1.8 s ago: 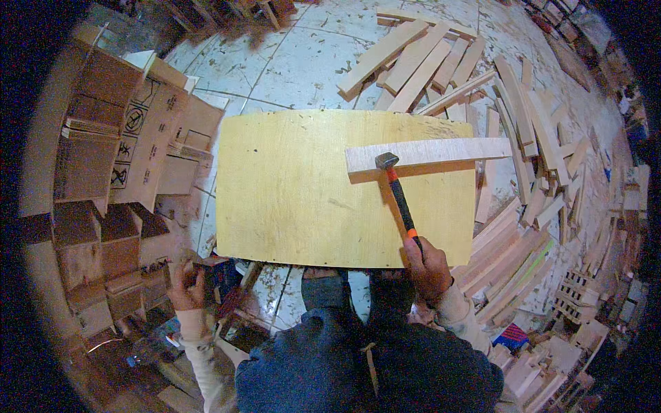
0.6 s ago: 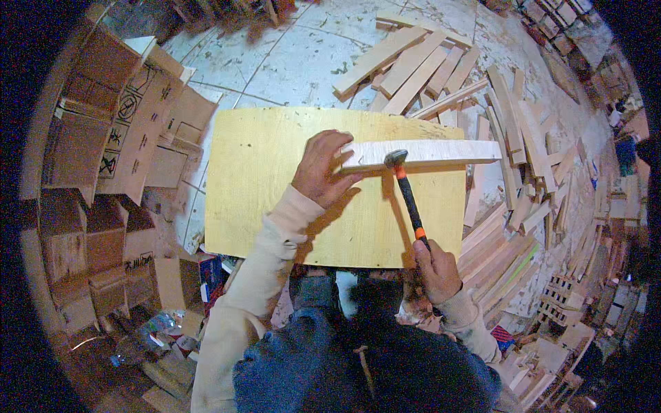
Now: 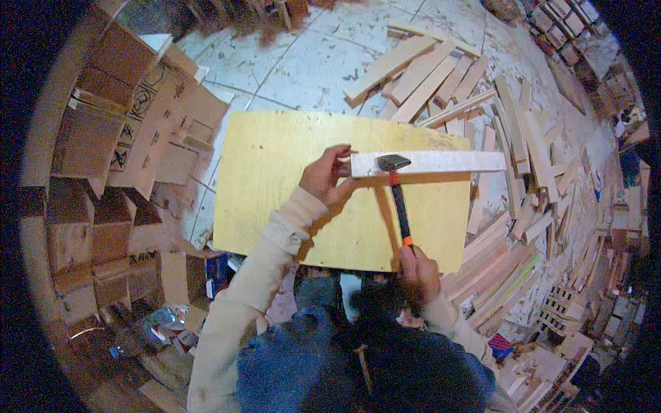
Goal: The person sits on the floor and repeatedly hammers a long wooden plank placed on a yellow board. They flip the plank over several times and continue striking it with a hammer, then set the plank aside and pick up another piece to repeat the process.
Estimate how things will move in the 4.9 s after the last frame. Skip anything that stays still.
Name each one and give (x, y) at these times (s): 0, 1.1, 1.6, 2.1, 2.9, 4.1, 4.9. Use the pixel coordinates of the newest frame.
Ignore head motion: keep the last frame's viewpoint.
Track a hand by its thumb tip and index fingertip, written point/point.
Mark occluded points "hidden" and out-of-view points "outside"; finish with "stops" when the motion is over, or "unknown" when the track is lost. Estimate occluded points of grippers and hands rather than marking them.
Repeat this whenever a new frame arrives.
black and orange hammer: (401, 210) (434, 203) (433, 201) (436, 201) (449, 246) stops
whitish layered wooden plank: (430, 162) (372, 162) (372, 162) (372, 162) (396, 156) (278, 183) (335, 167)
pale wooden plank: (483, 184) (483, 184) (483, 184) (483, 184) (483, 184) (498, 164) (338, 146)
left hand: (359, 180)/(349, 148) (219, 214)/(202, 196) (199, 282)/(196, 278) (185, 276)/(184, 271) (334, 154)/(334, 143) (293, 201)/(290, 186) (243, 172)/(241, 173)
right hand: (402, 252)/(412, 258) (425, 237)/(424, 248) (417, 237)/(415, 246) (415, 239)/(415, 246) (429, 281)/(441, 285) (502, 204)/(492, 203) (411, 169)/(412, 152)

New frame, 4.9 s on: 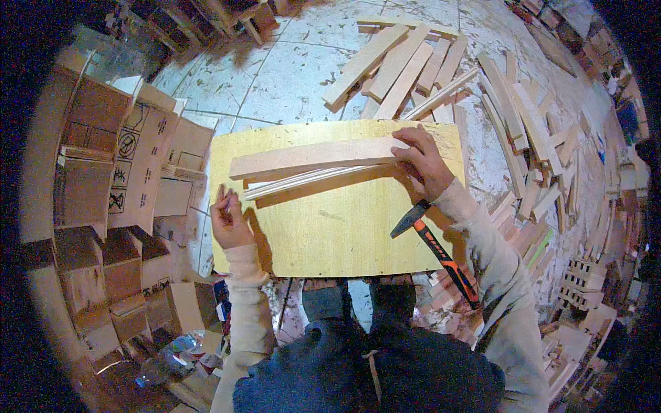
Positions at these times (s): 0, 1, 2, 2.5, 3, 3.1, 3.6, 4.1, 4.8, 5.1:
black and orange hammer: (439, 253) (439, 253) (439, 253) (439, 253) (439, 253) (439, 253) (439, 253) (440, 251) (579, 263) (528, 180)
whitish layered wooden plank: (320, 179) (334, 174) hidden hidden hidden hidden hidden hidden hidden hidden
left hand: (233, 196)/(232, 197) (241, 203)/(236, 202) (381, 148)/(377, 139) (419, 191)/(425, 180) (457, 177)/(457, 170) (458, 178)/(457, 172) (395, 140)/(396, 132) (401, 152)/(403, 139) (386, 142)/(389, 113) (379, 143)/(380, 106)
right hand: (399, 167)/(396, 150) (430, 157)/(431, 144) (421, 161)/(418, 146) (413, 169)/(413, 149) (424, 177)/(430, 158) (420, 177)/(426, 157) (416, 168)/(420, 144) (442, 264)/(457, 265) (582, 234)/(537, 248) (519, 210)/(492, 230)

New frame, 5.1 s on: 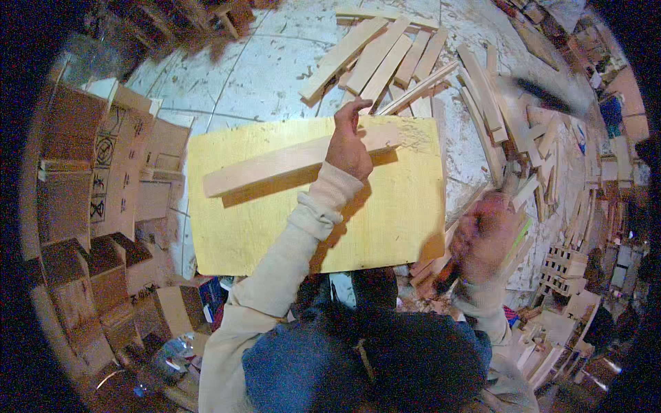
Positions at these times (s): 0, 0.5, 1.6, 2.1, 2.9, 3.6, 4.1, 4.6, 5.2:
black and orange hammer: (507, 188) (442, 205) (392, 184) (278, 202) (254, 224) (376, 218) (379, 209) (473, 204) (458, 231)
pale wooden plank: (299, 157) (283, 158) (283, 158) (283, 158) (290, 157) (390, 135) (396, 137) stops
left hand: (356, 139)/(358, 103) (327, 147)/(315, 123) (206, 300)/(205, 294) (188, 236)/(185, 229) (227, 193)/(211, 179) (330, 187)/(318, 159) (327, 188)/(319, 158) (326, 185)/(319, 157) (333, 186)/(321, 155)
right hand: (498, 208)/(471, 227) (435, 229)/(426, 245) (407, 193)/(400, 222) (311, 219)/(327, 236) (279, 240)/(297, 240) (383, 242)/(388, 252) (396, 228)/(393, 245) (408, 247)/(409, 257) (436, 256)/(429, 264)

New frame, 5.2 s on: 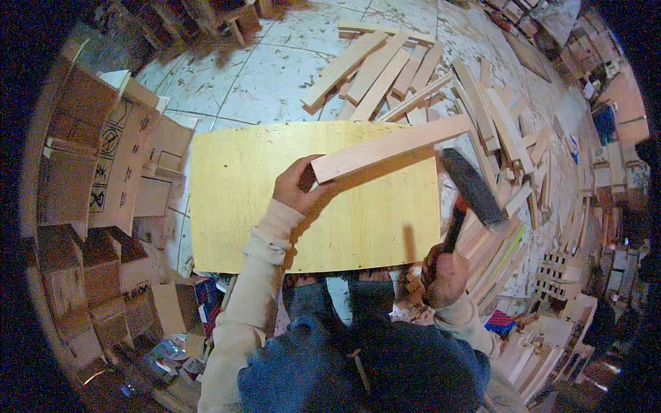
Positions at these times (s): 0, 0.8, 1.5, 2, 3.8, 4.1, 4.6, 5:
black and orange hammer: (454, 229) (425, 252) stops
pale wooden plank: (395, 145) (444, 214) hidden hidden hidden hidden hidden hidden
bundle of thin wooden strips: hidden hidden (459, 356) (476, 224) (299, 187) stops
pale wooden plank: hidden hidden hidden hidden (344, 155) (326, 160) (295, 174) (300, 177)
left hand: (333, 187)/(322, 157) (369, 222)/(365, 192) (358, 224)/(362, 208) (336, 223)/(338, 208) (185, 154)/(202, 137) (195, 168)/(186, 162) (201, 197)/(190, 183) (216, 212)/(208, 200)
right hand: (434, 253)/(426, 262) (435, 268)/(459, 249) (479, 316)/(491, 311) (461, 251)/(472, 252) (439, 203)/(433, 178) (394, 182)/(386, 162) (381, 179)/(379, 164) (389, 179)/(388, 164)

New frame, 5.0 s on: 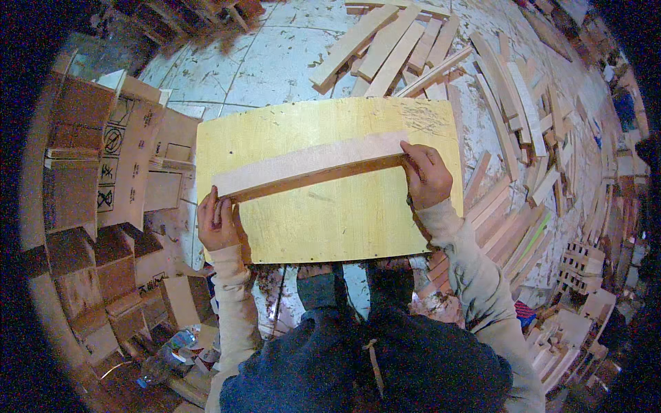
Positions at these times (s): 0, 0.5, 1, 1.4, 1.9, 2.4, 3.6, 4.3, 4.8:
black and orange hammer: (448, 239) (448, 239) (448, 239) (448, 239) (448, 239) (448, 239) (421, 188) (586, 242) (487, 231)
left hand: (225, 202)/(216, 190) (225, 208)/(215, 198) (220, 207)/(212, 201) (206, 222)/(195, 214) (207, 290)/(204, 287) (187, 260)/(182, 248) (380, 151)/(374, 126) (355, 148)/(359, 111) (350, 147)/(355, 109)
right hand: (407, 160)/(406, 144) (408, 153)/(405, 138) (400, 156)/(400, 140) (403, 164)/(397, 143) (401, 166)/(396, 144) (397, 170)/(394, 144) (442, 225)/(434, 240) (532, 224)/(505, 251) (448, 243)/(429, 242)

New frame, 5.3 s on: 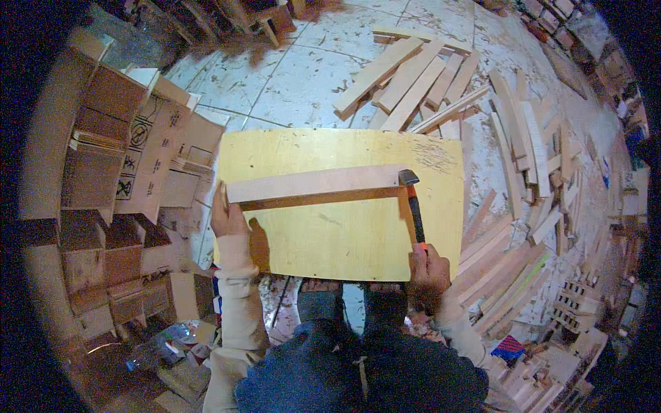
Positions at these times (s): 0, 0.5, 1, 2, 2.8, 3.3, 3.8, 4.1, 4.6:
black and orange hammer: (416, 217) (395, 219) (399, 220) (396, 217) (361, 228) (447, 221) (501, 292) (392, 230) (427, 226)
pale wooden plank: (315, 182) (395, 178) (395, 178) (395, 178) (398, 170) (398, 172) (398, 171) (398, 171) (385, 174)
left hand: (239, 197)/(224, 178) (212, 247)/(205, 239) (213, 294)/(212, 290) (209, 268)/(205, 261) (330, 201)/(314, 184) (320, 208)/(306, 176) (322, 209)/(305, 178) (323, 208)/(308, 178) (311, 217)/(284, 179)
right hand: (412, 255)/(414, 251) (397, 259)/(398, 247) (396, 257)/(401, 254) (399, 249)/(398, 262) (381, 261)/(389, 276) (414, 271)/(421, 273) (438, 289)/(423, 302) (402, 257)/(398, 263) (422, 255)/(426, 263)

